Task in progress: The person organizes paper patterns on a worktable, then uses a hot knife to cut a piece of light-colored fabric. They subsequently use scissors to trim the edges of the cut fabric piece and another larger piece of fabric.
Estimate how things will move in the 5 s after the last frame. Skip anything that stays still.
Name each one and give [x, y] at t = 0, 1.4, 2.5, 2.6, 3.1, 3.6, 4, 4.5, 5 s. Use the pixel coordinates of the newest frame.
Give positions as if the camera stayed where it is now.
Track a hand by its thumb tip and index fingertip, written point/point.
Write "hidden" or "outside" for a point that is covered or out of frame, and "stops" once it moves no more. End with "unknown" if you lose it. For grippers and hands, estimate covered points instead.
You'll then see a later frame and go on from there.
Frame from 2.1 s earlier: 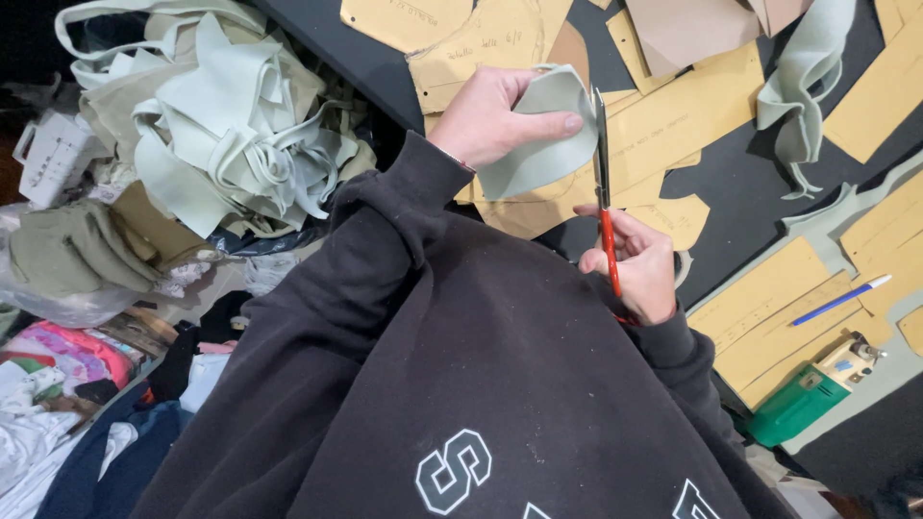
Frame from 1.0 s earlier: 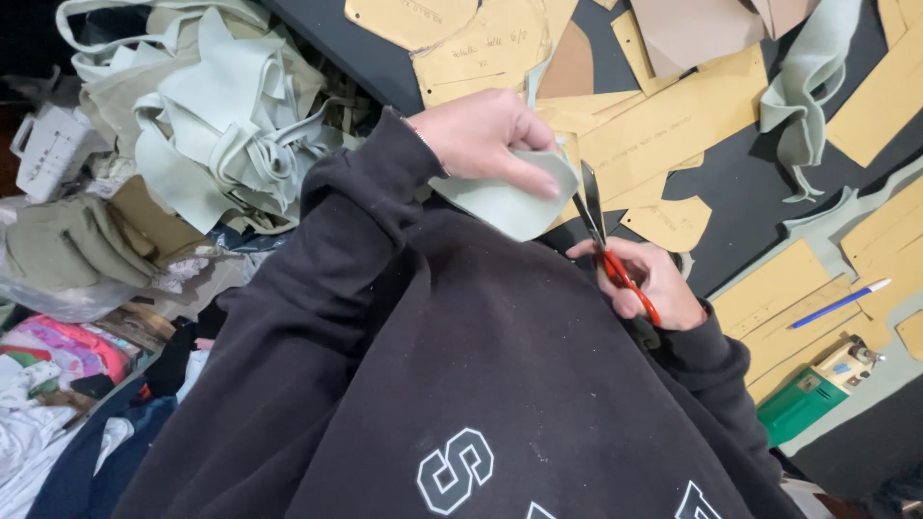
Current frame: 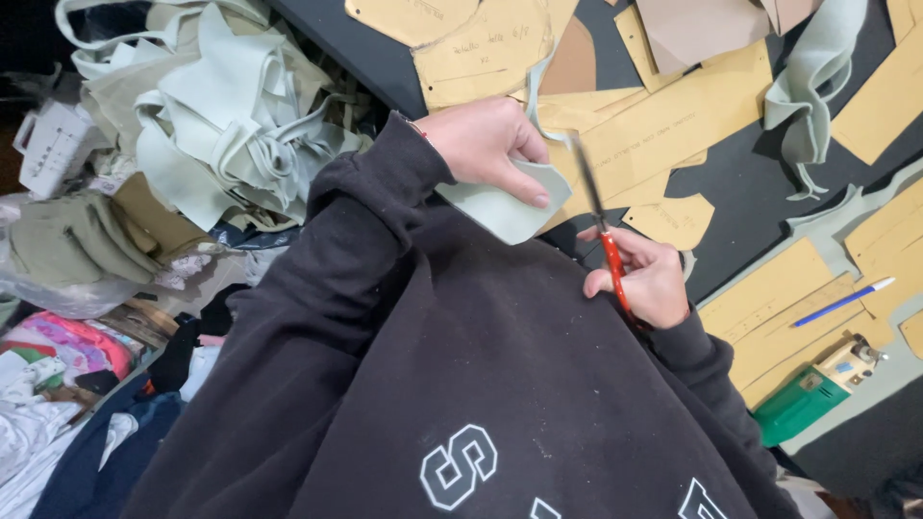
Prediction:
red-handled scissors: [604, 234] [665, 206] [605, 100] [604, 94] [630, 61] [633, 78] stops
thin pale green fabric trimming: [535, 89] [564, 112] hidden hidden hidden hidden hidden hidden hidden
pale green fabric scrap: hidden hidden [211, 170] [211, 170] [211, 170] [214, 177] [234, 189] [224, 173] [213, 163]
small curved yellow paper pattern: [672, 221] [672, 221] [672, 221] [672, 221] [672, 221] [672, 221] [672, 221] [703, 256] [720, 238]
left hand: [536, 203]/[540, 176] [550, 123]/[546, 106] [187, 158]/[163, 150] [163, 174]/[161, 170] [194, 168]/[170, 164] [228, 189]/[196, 182] [223, 175]/[201, 172] [233, 182]/[201, 171] [180, 151]/[163, 154]
right hand: [580, 285]/[585, 241] [628, 239]/[638, 214] [602, 145]/[610, 118] [609, 136]/[614, 109] [640, 112]/[645, 81] [615, 185]/[617, 169] [726, 269]/[741, 266] [732, 261]/[744, 259] [713, 283]/[740, 280]

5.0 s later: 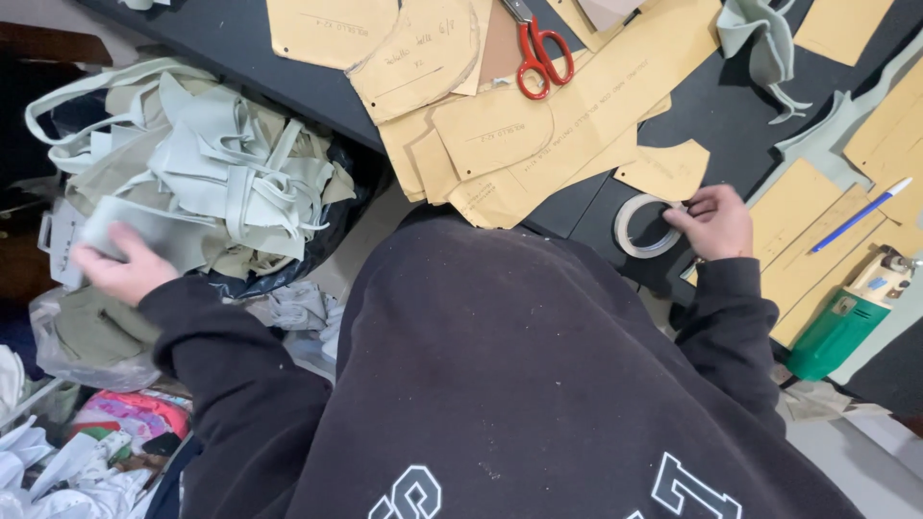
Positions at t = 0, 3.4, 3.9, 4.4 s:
large notched pale green fabric piece: hidden [244, 173] [220, 171] [222, 199]
blue pen with white cap: [861, 215] hidden hidden [769, 171]
left hand: [116, 229]/[103, 237] [205, 168]/[172, 164] [179, 183]/[157, 182] [195, 191]/[150, 176]
right hand: [675, 209]/[702, 197] [757, 127]/[751, 121] [743, 166]/[745, 126] [742, 145]/[722, 165]

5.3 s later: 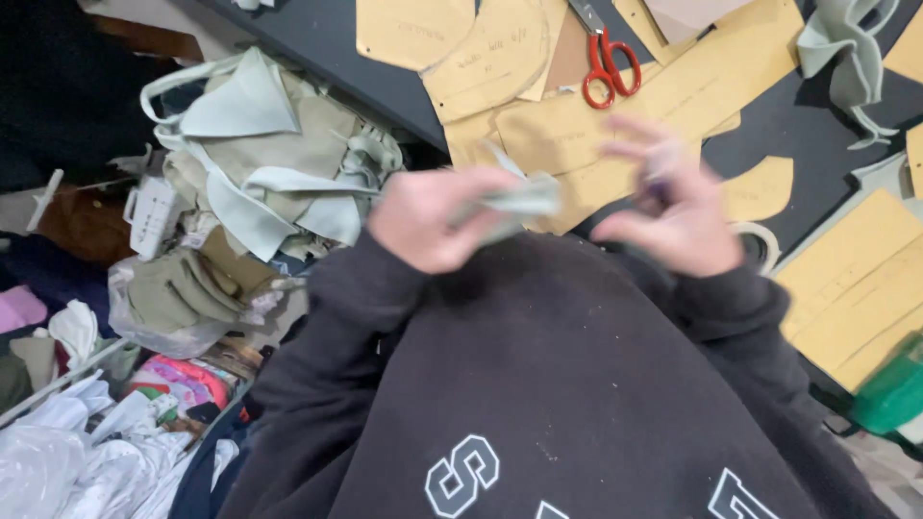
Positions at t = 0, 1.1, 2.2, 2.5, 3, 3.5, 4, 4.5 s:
large notched pale green fabric piece: [512, 202] [651, 243] [640, 217] [627, 179] [625, 174] [599, 159] [574, 142] [574, 142]
blue pen with white cap: [660, 176] [691, 246] [699, 254] [811, 235] [795, 191] [683, 154] stops
small curved yellow paper pattern: [759, 190] [759, 190] [759, 190] [759, 190] [731, 196] [638, 200] stops
left hand: [496, 213]/[508, 183] [626, 235]/[627, 216] [647, 197]/[631, 180] [609, 141]/[618, 112] [621, 187]/[647, 169] [626, 137]/[647, 135] [627, 194]/[646, 192] [633, 203]/[663, 185]
right hand: [610, 224]/[630, 171] [665, 249]/[669, 252] [691, 259]/[696, 262] [768, 238]/[787, 234] [755, 212]/[783, 212] [666, 175]/[681, 164] [665, 169]/[681, 159] [685, 162]/[697, 155]

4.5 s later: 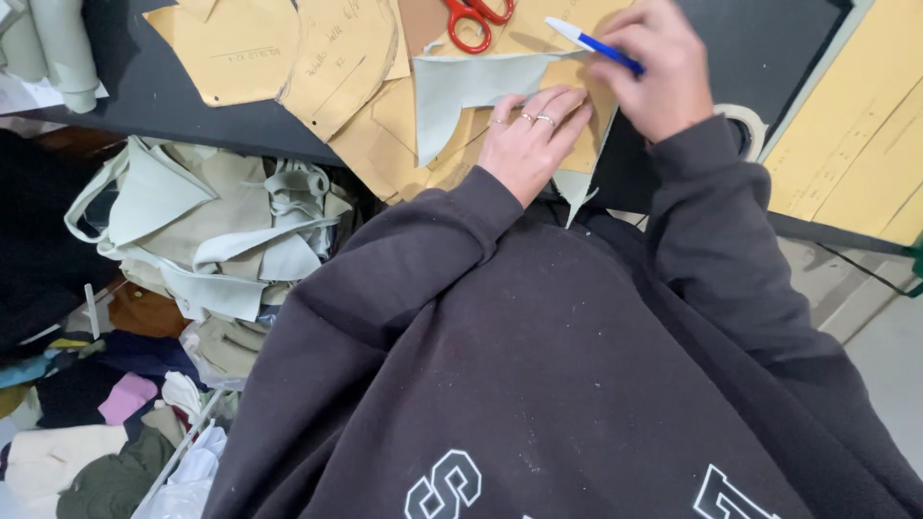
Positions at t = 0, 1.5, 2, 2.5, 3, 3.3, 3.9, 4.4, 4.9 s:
blue pen with white cap: [603, 49] [632, 182] [625, 218] [610, 198] [658, 124] [554, 63] outside outside [726, 15]
left hand: [564, 136]/[587, 103] [564, 135]/[594, 93] [567, 162]/[601, 91] [560, 130]/[598, 102] [571, 179]/[576, 143] [567, 196]/[565, 151] [568, 195]/[561, 164] [565, 192]/[560, 163] [562, 98]/[549, 39]
right hand: [603, 62]/[613, 47] [617, 154]/[625, 137] [601, 191]/[603, 180] [586, 187]/[587, 173] [620, 122]/[622, 111] [556, 115]/[550, 108] [538, 50]/[531, 49] [554, 27]/[548, 21] [697, 61]/[731, 57]

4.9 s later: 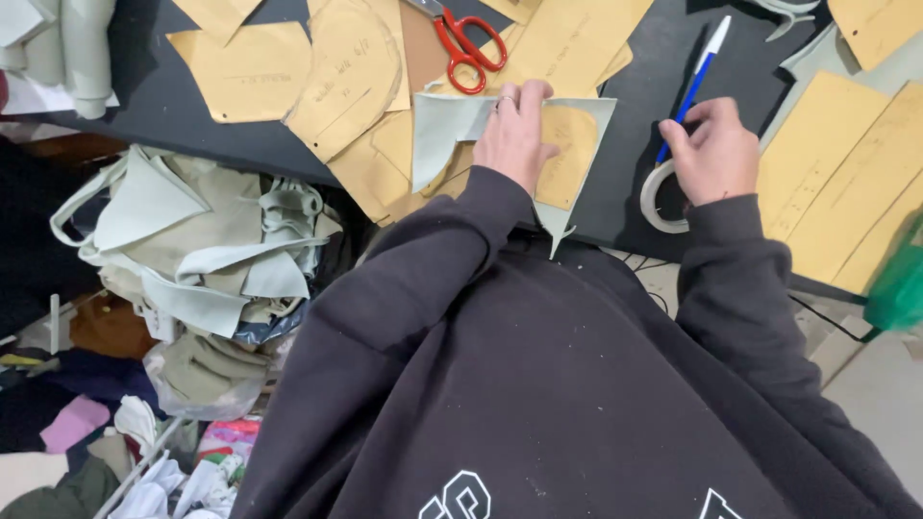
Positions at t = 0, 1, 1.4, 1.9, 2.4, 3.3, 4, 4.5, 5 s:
red-handled scissors: [444, 20] [468, 53] [637, 175] [620, 242] [595, 238] [583, 237] [558, 238] [574, 226] [619, 232]
large notched pale green fabric piece: [483, 115] [483, 115] [483, 115] [483, 115] [510, 136] [518, 146] [509, 150] [496, 131] [496, 131]
blue pen with white cap: [694, 87] [654, 95] stops
small curved yellow paper pattern: [567, 151] [309, 29] stops
small pointed pale green fabric offcut: hidden hidden hidden hidden hidden [540, 246] [537, 254] [238, 241] hidden
left hand: [554, 145]/[545, 94] [511, 181]/[503, 156] [555, 199]/[539, 162] [540, 230]/[531, 201] [542, 219]/[536, 205] [543, 229]/[544, 230] [541, 238]/[543, 237] [262, 237]/[246, 243] [483, 182]/[475, 164]
right hand: [670, 126]/[699, 125] [492, 70]/[499, 51] [629, 212]/[638, 202] [643, 287]/[621, 262] [629, 280]/[608, 261] [604, 284]/[602, 253] [584, 281]/[575, 254] [613, 268]/[591, 240] [628, 268]/[614, 251]

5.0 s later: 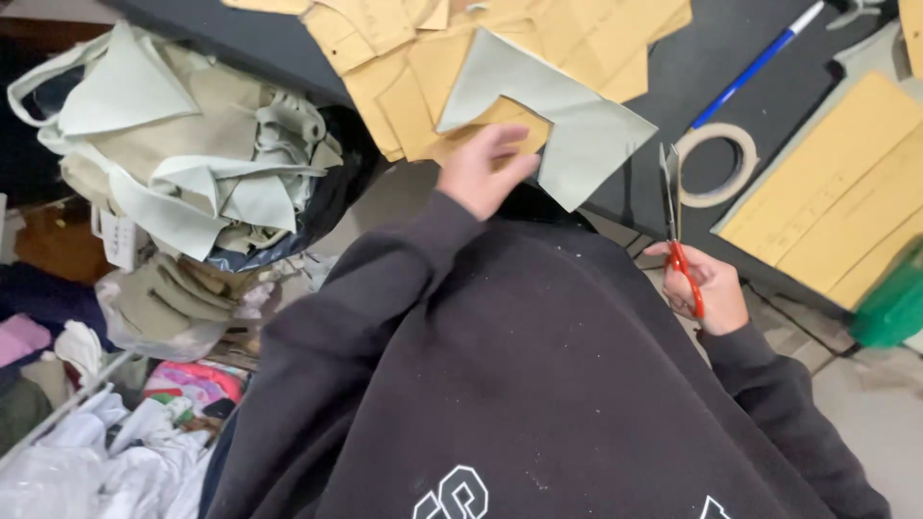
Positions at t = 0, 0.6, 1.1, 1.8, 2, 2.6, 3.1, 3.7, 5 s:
red-handled scissors: [675, 242] [637, 255] [620, 268] [591, 250] [587, 254] [576, 259] [566, 271] [575, 254] [590, 243]
large notched pale green fabric piece: [570, 115] [628, 113] [657, 87] [672, 92] [670, 94] [667, 93] [675, 86] [671, 93] [666, 104]
left hand: [525, 157]/[518, 134] [612, 173]/[595, 145] [636, 166]/[634, 143] [635, 180]/[635, 160] [633, 182]/[633, 159] [630, 183]/[629, 158] [631, 175]/[628, 147] [625, 183]/[622, 157] [624, 192]/[625, 169]
right hand: [664, 276]/[650, 254] [623, 287]/[619, 264] [630, 300]/[581, 275] [572, 268]/[559, 247] [555, 272]/[557, 257] [567, 281]/[544, 255] [548, 292]/[539, 264] [560, 270]/[547, 248] [554, 253]/[566, 236]

